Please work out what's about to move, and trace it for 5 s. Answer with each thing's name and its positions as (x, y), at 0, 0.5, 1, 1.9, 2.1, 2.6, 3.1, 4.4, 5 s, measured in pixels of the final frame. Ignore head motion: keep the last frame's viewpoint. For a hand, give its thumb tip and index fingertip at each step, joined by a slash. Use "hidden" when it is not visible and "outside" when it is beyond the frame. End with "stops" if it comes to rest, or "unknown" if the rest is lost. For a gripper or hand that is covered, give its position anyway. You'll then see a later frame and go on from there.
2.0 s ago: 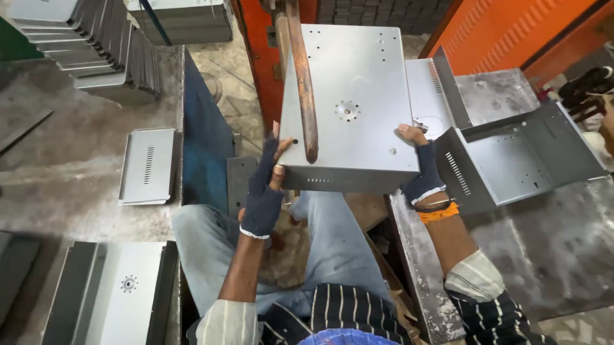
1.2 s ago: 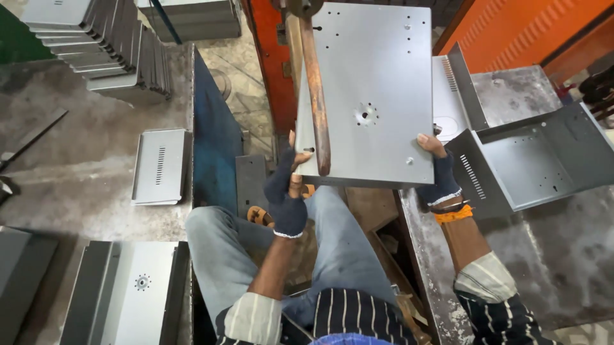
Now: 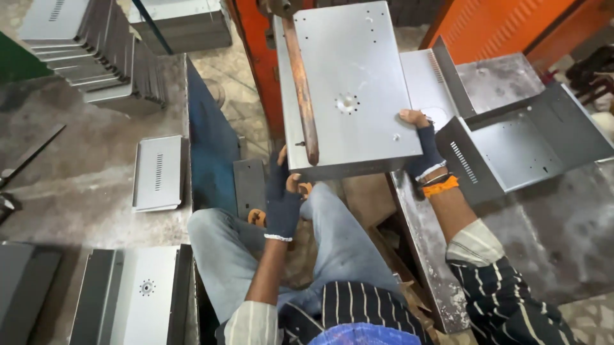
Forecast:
grey sheet-metal enclosure: (347, 98) (315, 102) (294, 105) (336, 158) (337, 165) (384, 122) (387, 129) (375, 119) (305, 214)
left hand: (297, 172)/(287, 148) (259, 177)/(256, 168) (235, 179)/(238, 176) (286, 151)/(262, 143) (304, 138)/(285, 115) (313, 175)/(295, 137) (315, 176)/(298, 141) (269, 155)/(289, 137) (243, 197)/(260, 192)
right hand: (407, 115)/(399, 115) (371, 141)/(369, 128) (350, 127)/(335, 127) (363, 140)/(374, 109) (329, 122)/(346, 136) (327, 123)/(350, 134) (335, 128)/(356, 135) (320, 121)/(338, 125) (363, 173)/(355, 166)

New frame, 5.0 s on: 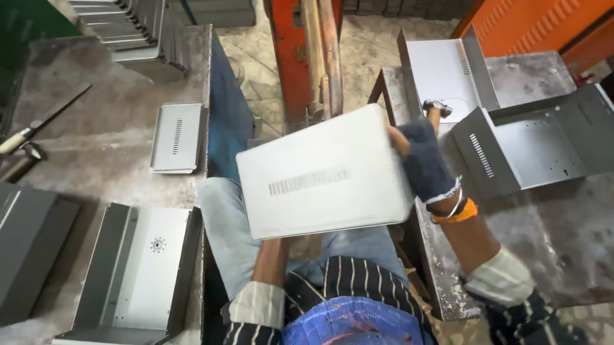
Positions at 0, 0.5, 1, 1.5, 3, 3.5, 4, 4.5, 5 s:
grey sheet-metal enclosure: (324, 177) (285, 139) (255, 82) (258, 85) (265, 66) (267, 84) (348, 165) (576, 134) (576, 121)
left hand: (265, 157)/(281, 157) (312, 111)/(291, 131) (298, 79)/(282, 90) (297, 81)/(283, 95) (307, 71)/(297, 73) (307, 78)/(295, 85) (369, 157)/(350, 168) (578, 235)/(596, 185) (446, 182)/(443, 173)
right hand: (388, 137)/(380, 131) (378, 151)/(389, 121) (338, 140)/(352, 96) (336, 141)/(351, 95) (356, 97)/(354, 76) (348, 123)/(361, 82) (443, 141)/(401, 133) outside (595, 146)/(589, 166)

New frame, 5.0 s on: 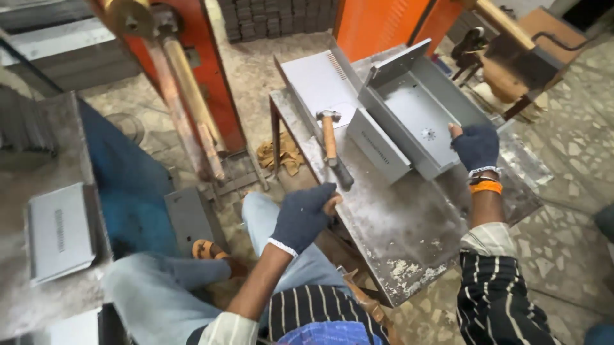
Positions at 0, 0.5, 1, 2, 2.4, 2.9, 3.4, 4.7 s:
grey sheet-metal enclosure: (424, 115) (408, 123) stops
grey sheet-metal enclosure: (72, 331) (72, 331) outside (32, 183) (300, 179) (168, 179) (194, 154) (184, 163)
vented grey metal end plate: (59, 231) (59, 231) (59, 231) (59, 231) (59, 231) (59, 231) (58, 228) (176, 227)
left hand: (340, 200)/(336, 192) (146, 266)/(141, 245) outside (190, 242)/(208, 230) (291, 209)/(298, 200) (224, 226)/(233, 220) (106, 249)/(52, 237) (178, 233)/(191, 227)
right hand: (449, 126)/(452, 142) (189, 269)/(175, 263) (146, 295)/(145, 287) (237, 212)/(232, 201) (306, 202)/(289, 200) (247, 211)/(245, 201) (257, 212)/(252, 202) (252, 212)/(245, 202)

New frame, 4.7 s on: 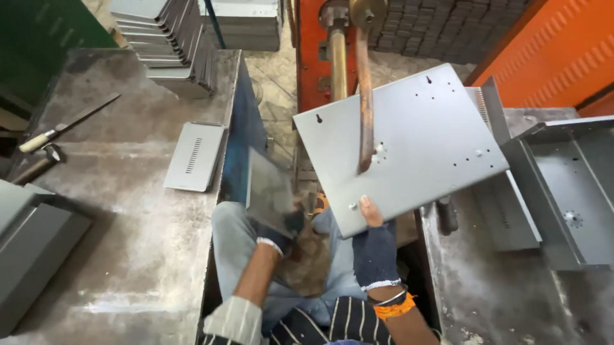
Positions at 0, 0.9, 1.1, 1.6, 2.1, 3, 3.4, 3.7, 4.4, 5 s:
grey sheet-metal enclosure: (399, 149) (396, 153) (397, 154) (401, 133) (414, 105) (412, 103) (397, 126) (401, 135) (411, 118) (406, 117)
vented grey metal end plate: (271, 192) (314, 192) (315, 192) (328, 169) (344, 138) (338, 129) (355, 190) (390, 201) (400, 188) (395, 188)
left hand: (274, 198)/(287, 198) (294, 179)/(317, 181) (299, 175)/(320, 176) (345, 212)/(310, 165) (369, 195)/(326, 133) (364, 192)/(323, 129) (299, 158)/(289, 136) (328, 172)/(336, 152) (338, 165)/(345, 154) (335, 170)/(339, 162)
right hand: (367, 211)/(362, 199) (362, 229)/(359, 208) (368, 213)/(363, 201) (374, 211)/(368, 194) (388, 158)/(382, 150) (388, 154)/(384, 161) (413, 187)/(406, 181) (448, 171)/(453, 149) (457, 166)/(438, 161) (453, 166)/(439, 162)

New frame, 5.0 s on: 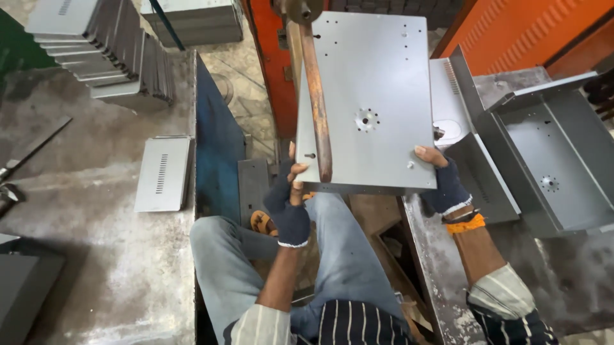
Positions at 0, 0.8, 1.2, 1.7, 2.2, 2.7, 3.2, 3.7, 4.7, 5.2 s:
grey sheet-metal enclosure: (367, 107) (373, 103) (370, 104) (340, 113) (312, 108) (299, 106) (343, 142) (333, 164) (324, 187) (325, 185)
vented grey metal end plate: (360, 190) (382, 179) (376, 181) (345, 193) (306, 185) (292, 182) (306, 198) (302, 220) (298, 236) (298, 236)
wooden-handled ball-peen hammer: (437, 137) (437, 137) (437, 137) (437, 137) (437, 137) (437, 137) (437, 137) (440, 146) (375, 255) (357, 238)
left hand: (298, 176)/(303, 166) (317, 187)/(316, 165) (311, 182)/(297, 155) (283, 193)/(278, 172) (245, 189)/(250, 186) (233, 185)/(239, 186) (290, 168)/(283, 159) (298, 192)/(279, 183) (293, 194)/(275, 190) (290, 194)/(264, 182)
right hand: (422, 150)/(409, 147) (435, 123)/(416, 121) (430, 131)/(419, 129) (402, 143)/(401, 136) (377, 146)/(362, 142) (357, 141)/(348, 140) (383, 156)/(365, 154) (420, 159)/(439, 135) (370, 244)/(381, 225) (350, 233)/(348, 214)

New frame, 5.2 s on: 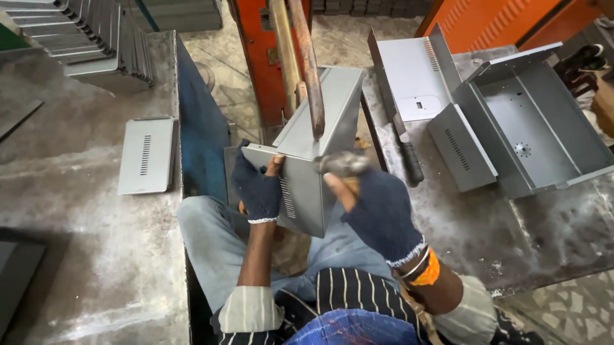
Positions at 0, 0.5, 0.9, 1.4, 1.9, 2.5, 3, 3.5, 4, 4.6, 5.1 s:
grey sheet-metal enclosure: (312, 144) (316, 132) (329, 124) (362, 118) (392, 93) (391, 93) (389, 92) (371, 77) (378, 85) (301, 180) (316, 188)
vented grey metal end plate: (287, 195) (286, 181) (279, 152) (296, 140) (312, 141) (313, 141) (309, 141) (296, 127) (304, 137) hidden hidden
wooden-handled ball-peen hammer: (345, 174) (409, 114) (405, 104) stops
left hand: (278, 153)/(251, 143) (272, 148)/(246, 136) (263, 120)/(253, 104) (306, 127)/(289, 90) (316, 141)/(302, 102) (319, 141)/(302, 104) (317, 145)/(301, 108) (299, 121)/(281, 89) (258, 106)/(289, 98) (217, 164)/(247, 154) (239, 172)/(249, 181)
right hand: (339, 174)/(336, 158) (397, 120)/(398, 123) (427, 97)/(430, 90) (330, 92)/(343, 99) (333, 89)/(357, 102) (336, 94)/(355, 103) (341, 105)/(357, 107) (320, 67)/(339, 79) (327, 83)/(347, 91) (340, 127)/(354, 151) (393, 161)/(385, 150)

